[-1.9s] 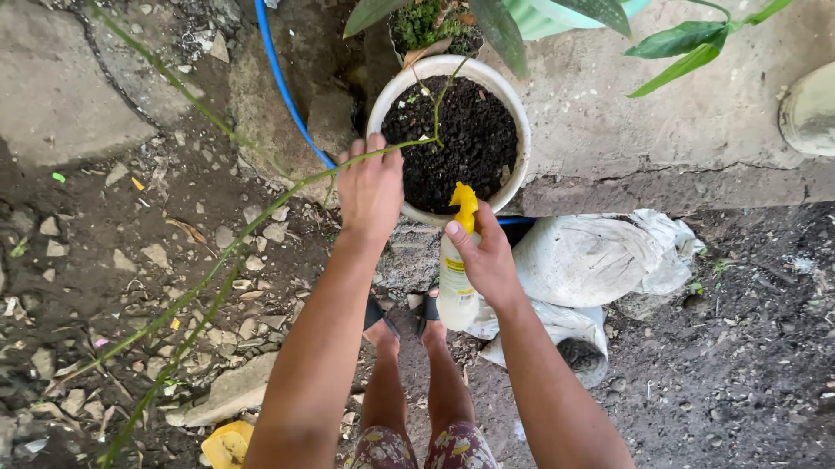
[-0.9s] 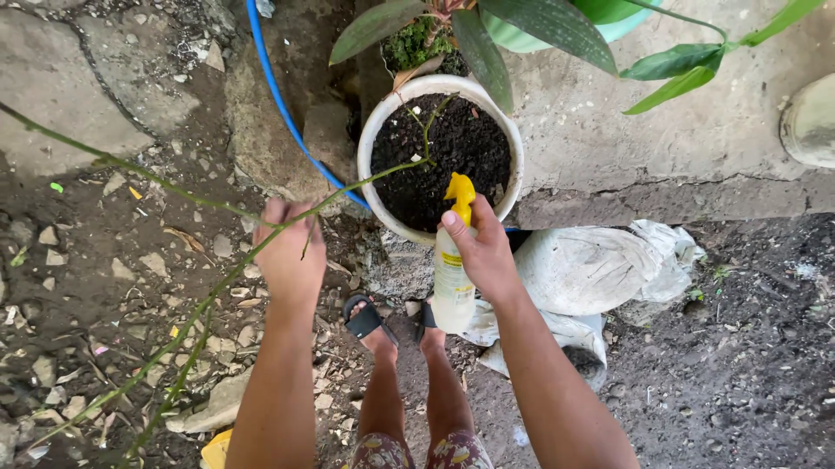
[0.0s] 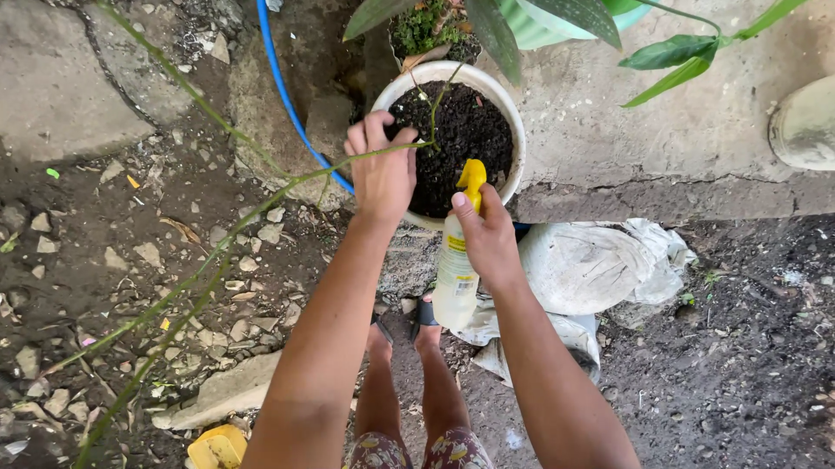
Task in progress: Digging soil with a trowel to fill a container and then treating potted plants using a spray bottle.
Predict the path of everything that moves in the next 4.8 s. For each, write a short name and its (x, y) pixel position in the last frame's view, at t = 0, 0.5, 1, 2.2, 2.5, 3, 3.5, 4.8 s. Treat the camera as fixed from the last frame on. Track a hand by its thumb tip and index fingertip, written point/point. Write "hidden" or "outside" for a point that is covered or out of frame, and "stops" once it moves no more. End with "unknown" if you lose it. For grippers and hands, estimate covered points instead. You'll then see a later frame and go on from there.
spray bottle with yellow trigger: (458, 254) (463, 267) (475, 278) (502, 281) (475, 273) (466, 265) (434, 243) (435, 262)
left hand: (411, 149)/(412, 135) (417, 154)/(417, 146) (348, 241)/(345, 212) (452, 226)/(455, 210) (358, 270)/(345, 250) (404, 217)/(398, 189) (453, 280)/(438, 245) (361, 133)/(351, 122)
right hand: (456, 197)/(460, 193) (464, 213)/(468, 212) (474, 229)/(476, 224) (512, 234)/(512, 228) (463, 224)/(463, 215) (464, 197)/(459, 207) (435, 193)/(436, 183) (439, 204)/(446, 185)

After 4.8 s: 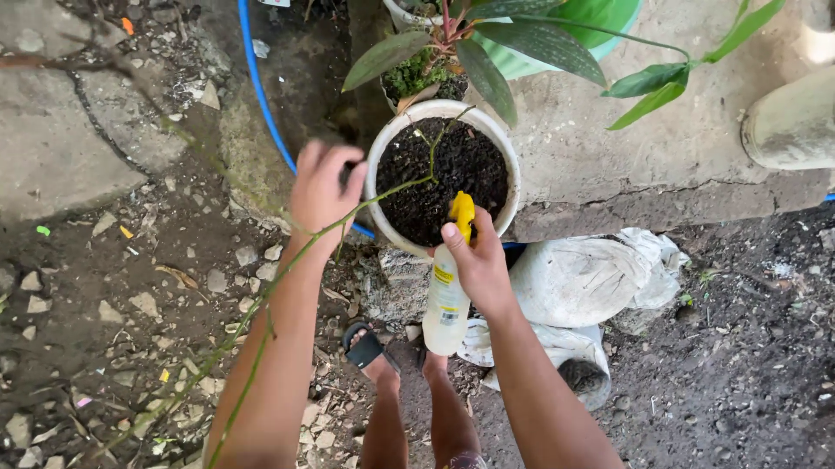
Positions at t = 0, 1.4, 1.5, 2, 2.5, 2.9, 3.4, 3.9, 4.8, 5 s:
spray bottle with yellow trigger: (447, 284) (443, 271) (444, 271) (446, 281) (428, 293) (419, 292) (425, 263) (433, 248) (337, 406) (330, 412)
left hand: (366, 166)/(355, 157) (418, 128)/(407, 125) (416, 132)/(410, 132) (324, 201)/(319, 198) (389, 247)/(385, 234) (383, 239)/(379, 235) (399, 253)/(386, 224) (392, 248)/(384, 225) (371, 279)/(362, 268) (348, 275)/(348, 267)
right hand: (447, 228)/(451, 209) (450, 213)/(450, 201) (452, 212)/(451, 200) (447, 222)/(448, 217) (423, 234)/(429, 230) (420, 220)/(431, 226) (436, 192)/(437, 198) (447, 187)/(448, 172) (342, 457)/(329, 261) (323, 452)/(317, 268)

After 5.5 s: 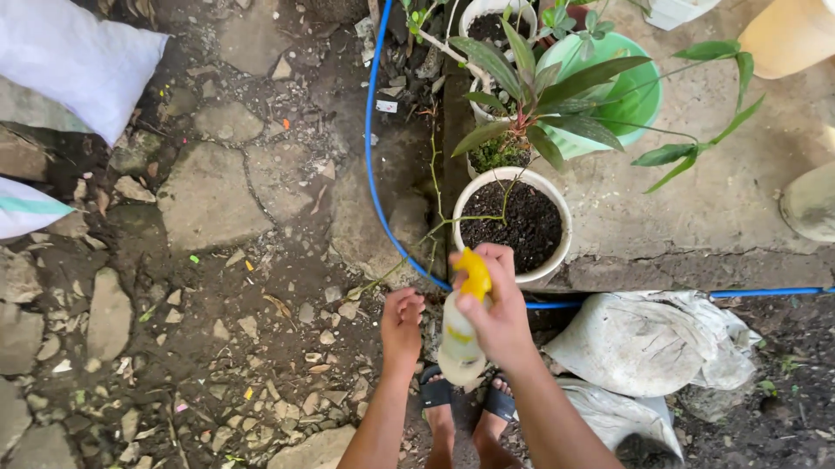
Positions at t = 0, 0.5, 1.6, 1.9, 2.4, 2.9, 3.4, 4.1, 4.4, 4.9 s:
spray bottle with yellow trigger: (463, 326) (469, 319) (475, 313) (501, 307) (508, 298) (496, 294) (505, 290) (539, 282) (604, 252) (671, 281)
left hand: (418, 303)/(418, 294) (432, 306)/(435, 297) (455, 297)/(465, 289) (488, 296)/(488, 279) (518, 315)/(508, 295) (500, 307)/(498, 291) (516, 307)/(506, 281) (553, 299)/(535, 275) (610, 287)/(573, 253) (675, 317)/(646, 282)
right hand: (453, 301)/(451, 272) (463, 292)/(462, 263) (471, 266)/(483, 264) (509, 251)/(516, 259) (506, 247)/(515, 250) (484, 253)/(499, 241) (492, 250)/(505, 238) (529, 242)/(535, 220) (610, 228)/(607, 218) (717, 234)/(710, 184)

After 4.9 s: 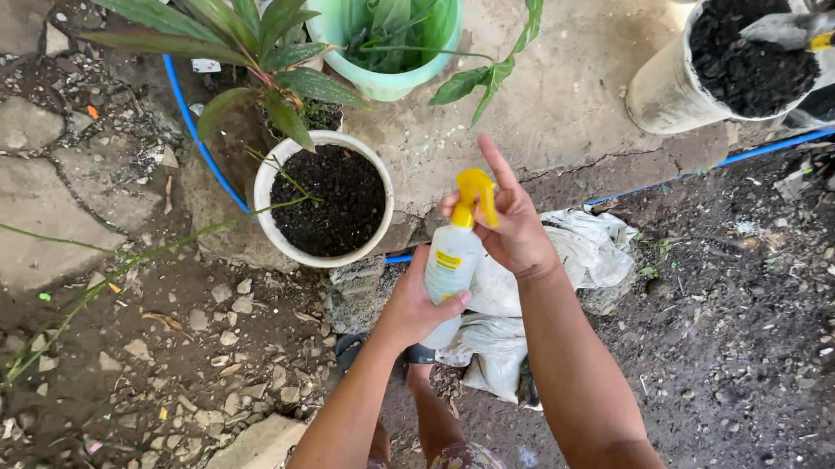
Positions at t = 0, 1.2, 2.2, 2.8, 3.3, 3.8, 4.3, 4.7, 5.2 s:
spray bottle with yellow trigger: (451, 263) (441, 281) (460, 314) (431, 273) (409, 274) (401, 275) (382, 279) (388, 308) (382, 342)
left hand: (467, 296)/(443, 260) (461, 313)/(428, 259) (469, 337)/(450, 280) (445, 297)/(408, 260) (436, 296)/(395, 256) (431, 295)/(389, 259) (418, 293)/(372, 261) (419, 305)/(402, 271) (377, 309)/(413, 306)
right hand: (468, 213)/(474, 144) (533, 199)/(540, 120) (497, 338)/(482, 300) (439, 264)/(449, 236) (428, 259)/(415, 233) (422, 249)/(402, 234) (411, 262)/(395, 234) (408, 259)/(391, 243) (391, 285)/(370, 245)

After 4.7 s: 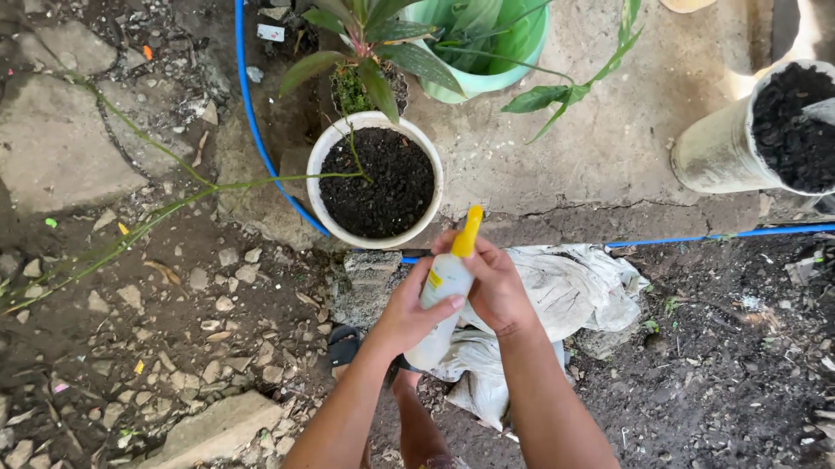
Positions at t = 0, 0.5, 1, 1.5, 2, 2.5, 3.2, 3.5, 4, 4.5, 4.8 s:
spray bottle with yellow trigger: (442, 293) (433, 324) (392, 289) (374, 289) (374, 290) (462, 208) (431, 177) stops
large cream plastic pot: (686, 5) (686, 5) (686, 5) (686, 5) (686, 5) (686, 5) (686, 5) (686, 5) (686, 5) (686, 5) outside
left hand: (464, 299)/(450, 264) (419, 295)/(451, 300) (383, 284)/(405, 295) (368, 286)/(393, 301) (361, 284)/(380, 298) (479, 235)/(467, 208) (484, 223)/(474, 232) (608, 218)/(593, 237) (723, 44)/(702, 60) outside outside
right hand: (468, 251)/(450, 233) (455, 271)/(436, 229) (354, 254)/(374, 228) (349, 244)/(379, 245) (351, 252)/(382, 243) (456, 261)/(527, 241) (554, 238)/(563, 223) (651, 201)/(640, 196) (758, 78)/(742, 77) outside outside

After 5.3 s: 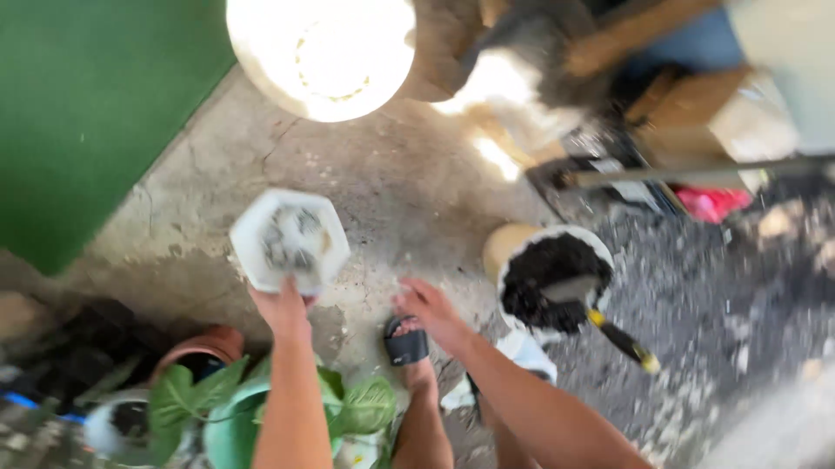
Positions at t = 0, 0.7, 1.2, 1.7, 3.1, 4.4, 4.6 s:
white hexagonal pot: (290, 241) (691, 232) outside (504, 447) (574, 423) stops
trowel with yellow and black handle: (595, 317) (595, 317) (595, 317) (595, 317) (599, 319) (504, 402) (511, 404)
left hand: (291, 276)/(254, 267) (654, 211)/(624, 151) outside (514, 420)/(541, 393) (584, 260)/(593, 238) (550, 287)/(578, 259) (560, 311)/(592, 298)
right hand: (404, 303)/(401, 286) (679, 267)/(683, 257) (783, 402)/(766, 417) outside (638, 368)/(629, 370) (515, 443)/(498, 429) (527, 444)/(508, 434)

